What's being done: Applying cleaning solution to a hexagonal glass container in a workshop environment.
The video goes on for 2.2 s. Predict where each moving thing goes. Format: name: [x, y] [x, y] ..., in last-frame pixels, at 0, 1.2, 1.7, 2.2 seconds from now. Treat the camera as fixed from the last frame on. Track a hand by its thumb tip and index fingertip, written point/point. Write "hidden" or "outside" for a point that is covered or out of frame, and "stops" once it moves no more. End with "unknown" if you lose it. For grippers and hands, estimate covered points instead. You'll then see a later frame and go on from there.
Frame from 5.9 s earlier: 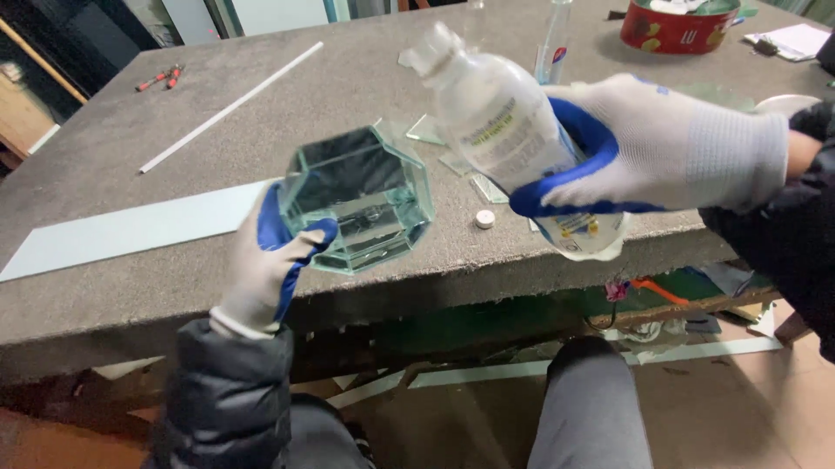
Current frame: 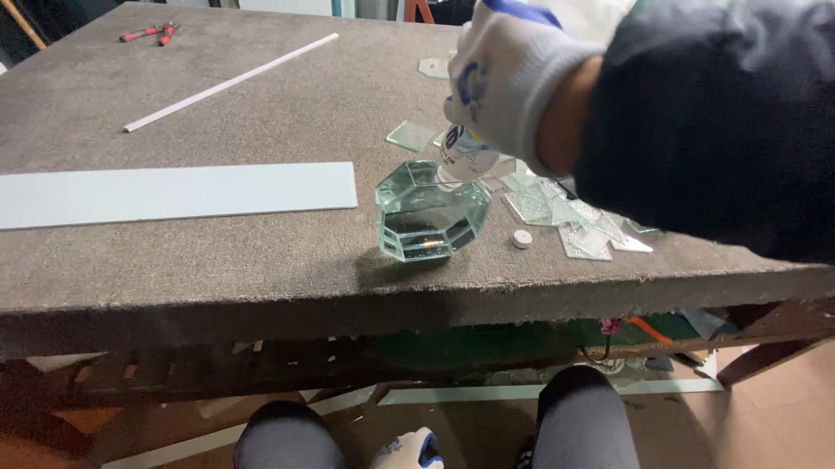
faceted glass container: [431, 212] [428, 217] [408, 222] [343, 213]
clear plastic bottle with white label: [485, 124] [554, 416] [544, 419] [543, 421]
left hand: [446, 464]/[435, 453] [418, 223]/[421, 171] [396, 220]/[404, 176] [325, 210]/[332, 157]
right hand: [541, 157]/[525, 121] [554, 422]/[535, 395] [544, 422]/[527, 395] [543, 425]/[526, 400]

